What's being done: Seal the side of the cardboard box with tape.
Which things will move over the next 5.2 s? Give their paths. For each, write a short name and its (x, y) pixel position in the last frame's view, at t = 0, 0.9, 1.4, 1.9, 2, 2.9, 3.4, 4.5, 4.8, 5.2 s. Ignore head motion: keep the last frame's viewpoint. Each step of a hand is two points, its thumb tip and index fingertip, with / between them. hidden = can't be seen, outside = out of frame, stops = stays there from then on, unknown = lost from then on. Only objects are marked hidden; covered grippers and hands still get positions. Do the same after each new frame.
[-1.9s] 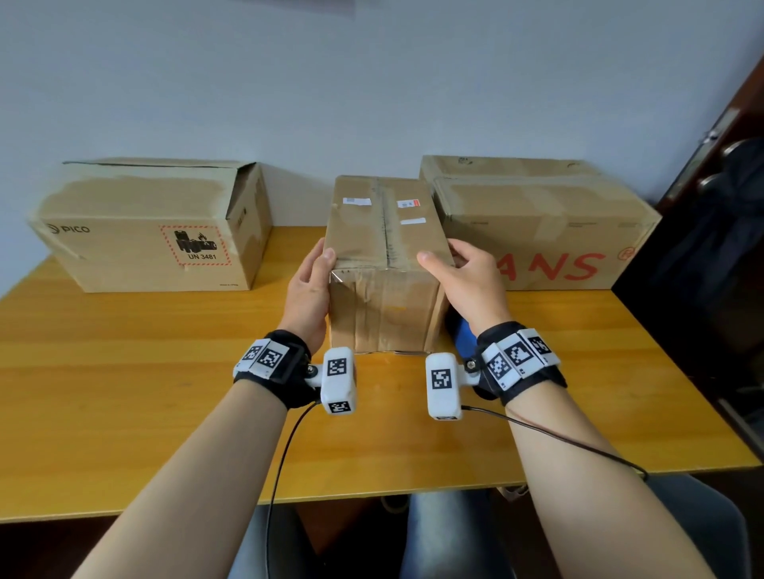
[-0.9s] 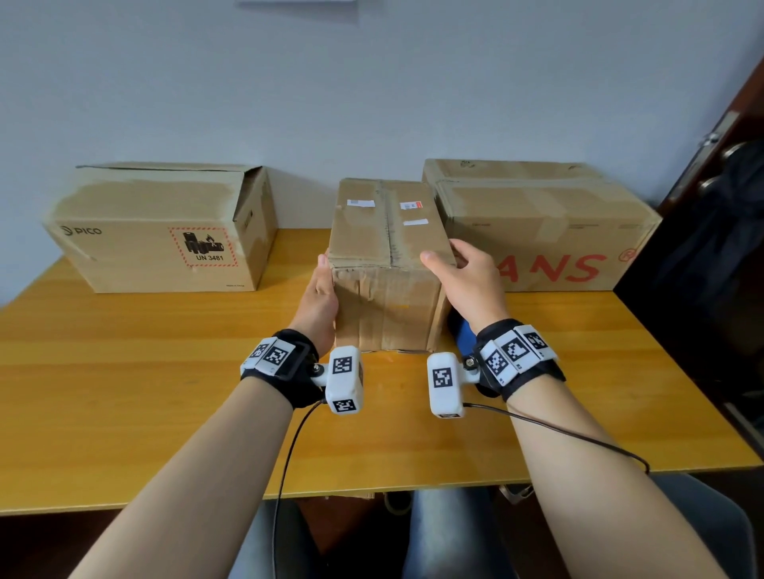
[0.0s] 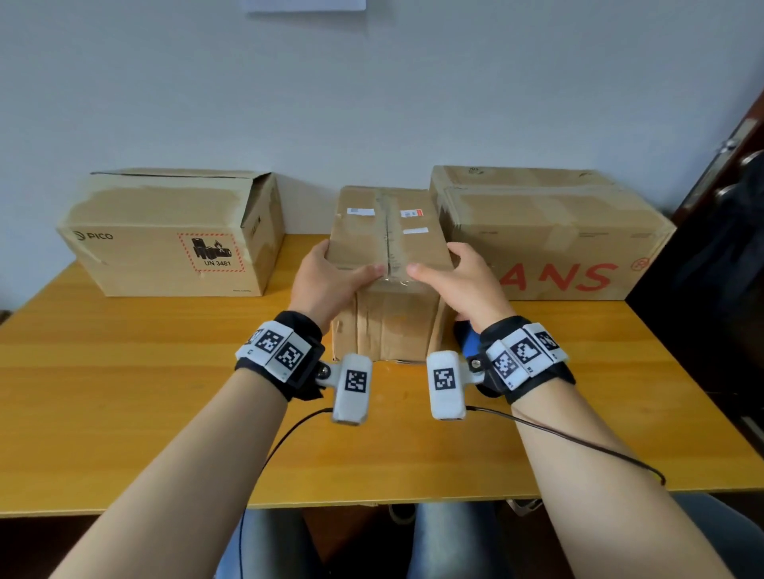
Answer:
left hand: (385, 266)/(352, 246) (365, 258)/(330, 239) (365, 258)/(361, 253) (373, 277)/(364, 263) (366, 277)/(361, 263) (332, 276)/(330, 287) (323, 274)/(337, 280) (368, 280)/(364, 269) (359, 278)/(358, 271) (346, 257)/(357, 248)
right hand: (409, 262)/(441, 245) (459, 270)/(446, 264) (443, 248)/(430, 242) (388, 277)/(393, 269) (390, 276)/(394, 266) (389, 277)/(393, 268) (390, 277)/(395, 269) (419, 283)/(421, 273) (439, 284)/(437, 274) (450, 273)/(437, 263)

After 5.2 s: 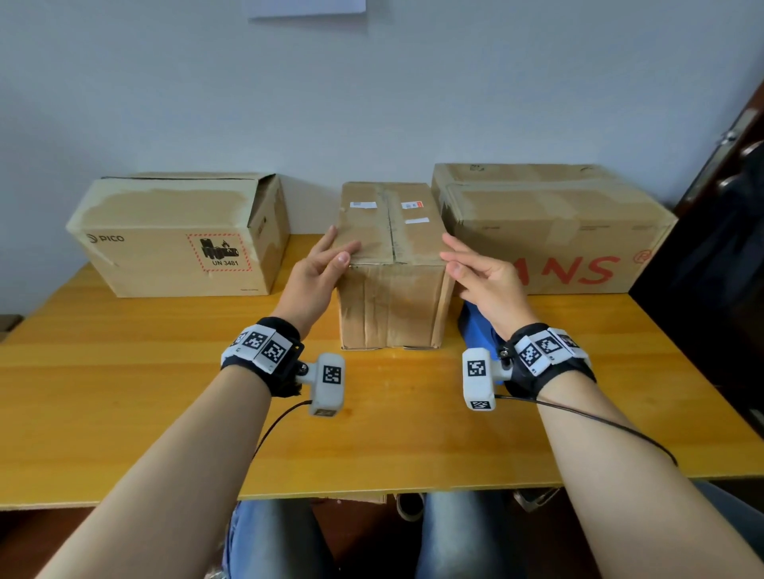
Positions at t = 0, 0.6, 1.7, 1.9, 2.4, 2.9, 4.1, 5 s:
small taped cardboard box with white labels: (390, 265) (390, 265) (386, 259) (387, 259) (385, 259) (371, 272) (359, 267) (369, 241)
left hand: (350, 252)/(361, 242) (335, 266)/(333, 272) (327, 262)/(331, 259) (317, 236)/(324, 250) (336, 241)/(332, 252) (311, 226)/(288, 223) (270, 230)/(264, 223) (328, 228)/(277, 218)
right hand: (452, 265)/(439, 256) (446, 265)/(435, 254) (434, 260)/(428, 259) (431, 260)/(431, 261) (434, 254)/(428, 257) (451, 242)/(434, 236) (420, 237)/(435, 249) (429, 228)/(436, 206)

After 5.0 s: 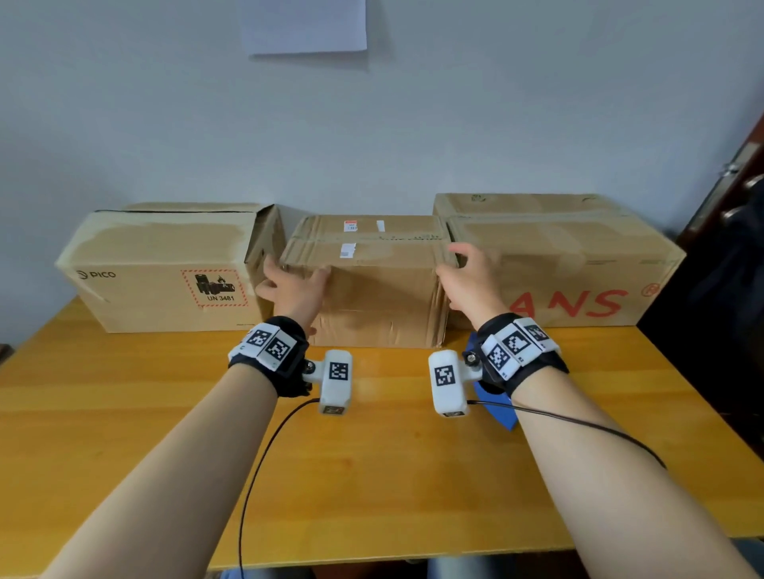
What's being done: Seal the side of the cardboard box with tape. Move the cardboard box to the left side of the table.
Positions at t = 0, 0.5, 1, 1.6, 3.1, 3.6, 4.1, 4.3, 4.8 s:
small taped cardboard box with white labels: (371, 279) (368, 181) (511, 174) (558, 168) stops
PICO cardboard box: (173, 269) (173, 269) (173, 269) (173, 269) (254, 281) (328, 293) (332, 302) (342, 312) (342, 310)
blue tape dispenser: (495, 398) (495, 398) (495, 398) (495, 398) (495, 398) (495, 398) (507, 382) (506, 383) (508, 280)
left hand: (328, 267)/(276, 256) (292, 186)/(266, 191) (437, 177)/(417, 151) (421, 212)/(422, 204) (383, 282)/(343, 273) (340, 259)/(333, 269) (363, 288)/(346, 298) (387, 301)/(365, 316) (305, 288)/(246, 280)
right hand: (434, 268)/(440, 243) (453, 208)/(481, 165) (568, 179)/(631, 130) (491, 233)/(480, 225) (421, 255)/(408, 256) (465, 301)/(462, 309) (483, 385)/(519, 339) (492, 389)/(508, 335) (494, 242)/(519, 229)

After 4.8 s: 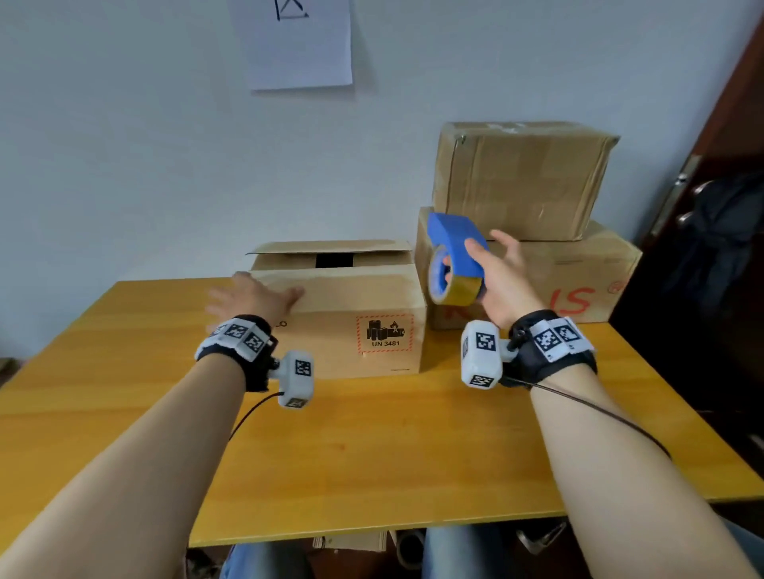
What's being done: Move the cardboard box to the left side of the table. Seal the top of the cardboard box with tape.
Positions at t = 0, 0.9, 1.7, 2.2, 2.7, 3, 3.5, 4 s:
PICO cardboard box: (335, 310) (359, 347) stops
blue tape dispenser: (456, 258) (433, 247) (388, 250) (401, 252) (405, 254) (403, 253) (391, 252) (381, 244)
left hand: (301, 290)/(248, 285) (317, 275)/(285, 239) (334, 238)/(355, 260) (349, 255)/(355, 261) (347, 250)/(354, 257) (342, 247)/(348, 253) (330, 248)/(329, 251) (311, 238)/(312, 242)
right hand: (465, 243)/(488, 233) (458, 210)/(457, 211) (424, 212)/(400, 226) (435, 214)/(411, 221) (435, 214)/(414, 220) (433, 213)/(411, 218) (412, 218)/(395, 216) (403, 275)/(394, 196)

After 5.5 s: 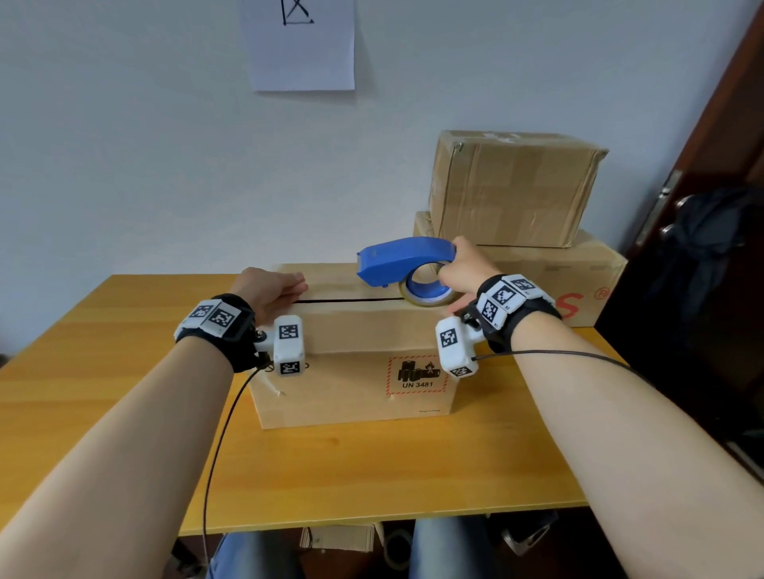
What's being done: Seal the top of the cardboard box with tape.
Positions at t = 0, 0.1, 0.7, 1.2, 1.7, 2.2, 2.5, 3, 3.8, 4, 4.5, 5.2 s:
blue tape dispenser: (408, 266) (409, 267) (407, 265) (419, 265) (427, 264) (409, 267) (399, 268) (394, 270) (416, 267) stops
left hand: (300, 274)/(301, 280) (302, 273)/(303, 280) (299, 270)/(293, 276) (279, 266)/(279, 274) (277, 250)/(277, 257) (263, 266)/(263, 274) (252, 289)/(253, 298) (243, 290)/(244, 299) (237, 297)/(239, 303) (240, 308)/(242, 312) (236, 302)/(241, 306) (257, 316)/(264, 327)
right hand: (442, 274)/(441, 257) (442, 274)/(440, 257) (436, 284)/(444, 280) (453, 277)/(458, 273) (458, 282)/(459, 280) (450, 274)/(450, 278) (442, 274)/(444, 279) (431, 272)/(432, 279) (446, 273)/(445, 276) (447, 272)/(447, 280) (445, 271)/(446, 280) (447, 270)/(449, 274)

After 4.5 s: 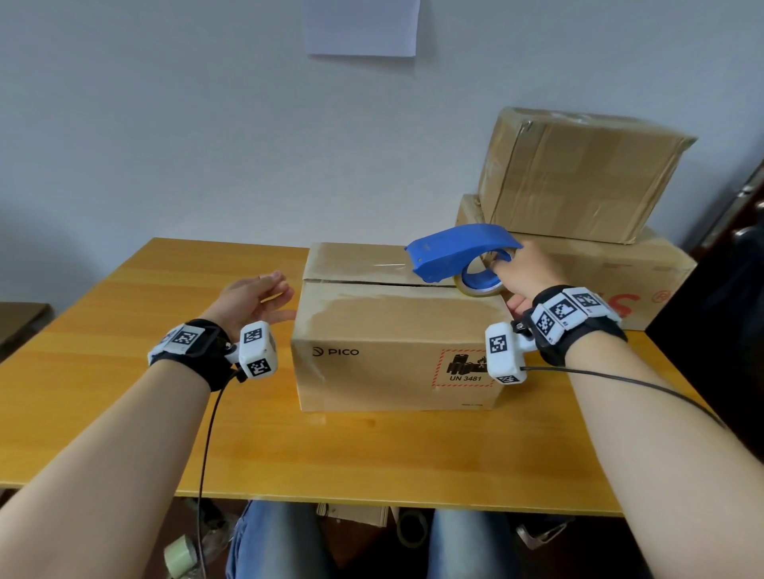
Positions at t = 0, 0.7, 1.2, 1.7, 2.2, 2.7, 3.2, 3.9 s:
PICO cardboard box: (400, 328) (400, 328) (400, 328) (400, 328) (373, 327) stops
blue tape dispenser: (464, 254) (463, 255) (461, 255) (459, 255) (430, 255) stops
left hand: (281, 275)/(286, 280) (301, 292)/(307, 303) (301, 299)/(292, 317) (311, 264)/(306, 288) (349, 269)/(348, 248) (353, 294)/(330, 261) (360, 297)/(342, 266) (375, 300)/(339, 268)
right hand: (499, 260)/(499, 269) (501, 259)/(502, 263) (499, 261)/(499, 264) (498, 262)/(498, 264) (466, 269)/(474, 253) (463, 270)/(464, 267) (461, 269)/(467, 266) (460, 273)/(462, 251)

